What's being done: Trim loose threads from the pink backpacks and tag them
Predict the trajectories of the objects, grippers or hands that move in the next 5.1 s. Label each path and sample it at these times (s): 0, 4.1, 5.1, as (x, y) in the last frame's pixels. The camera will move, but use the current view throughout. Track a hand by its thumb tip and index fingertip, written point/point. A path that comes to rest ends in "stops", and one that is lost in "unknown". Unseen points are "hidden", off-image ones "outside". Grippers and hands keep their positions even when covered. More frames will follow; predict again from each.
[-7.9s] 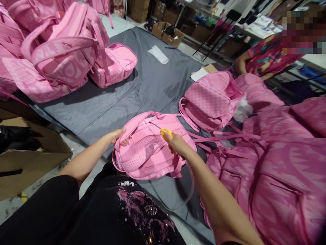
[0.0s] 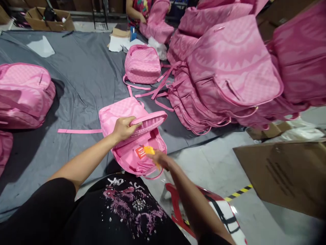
yellow air blow gun: (150, 151) (145, 130) (153, 141)
pink patterned backpack: (131, 134) (81, 101) outside
left hand: (174, 121)/(170, 124) (161, 124)/(159, 119) (141, 122)/(153, 127)
right hand: (181, 152)/(185, 154) (172, 125)/(171, 125) (169, 117)/(174, 120)

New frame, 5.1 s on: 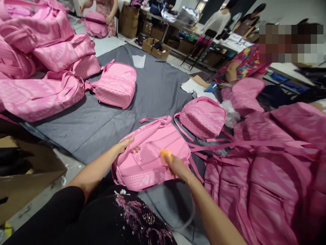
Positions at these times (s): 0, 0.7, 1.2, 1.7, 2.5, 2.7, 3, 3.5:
yellow air blow gun: (167, 157) (185, 158) (180, 158) (206, 177) (174, 187) (150, 186) (147, 170) (150, 172)
pink patterned backpack: (152, 154) (151, 149) (151, 150) (153, 143) (157, 136) (157, 134) (159, 131) (161, 128)
left hand: (170, 133)/(176, 145) (172, 156)/(177, 146) (174, 152)/(177, 144) (182, 176)/(189, 168) (182, 161)/(181, 150) (162, 142)/(166, 145) (167, 139)/(172, 144) (166, 137)/(173, 144)
right hand: (196, 152)/(197, 158) (214, 158)/(215, 167) (211, 159)/(210, 169) (243, 187)/(240, 193) (210, 215)/(210, 220) (183, 215)/(185, 220) (176, 198)/(178, 202) (178, 203)/(179, 206)

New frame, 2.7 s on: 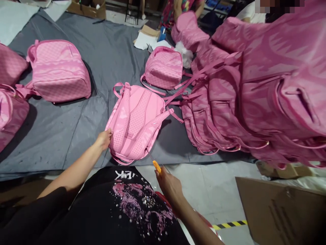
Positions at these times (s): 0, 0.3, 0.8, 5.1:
yellow air blow gun: (157, 167) (147, 158) (152, 158) hidden
left hand: (146, 127)/(151, 129) (149, 122)/(156, 124) (146, 121)/(157, 124) (185, 134)/(176, 135)
right hand: (191, 168)/(195, 171) (181, 162)/(185, 163) (185, 164)/(187, 165) unknown

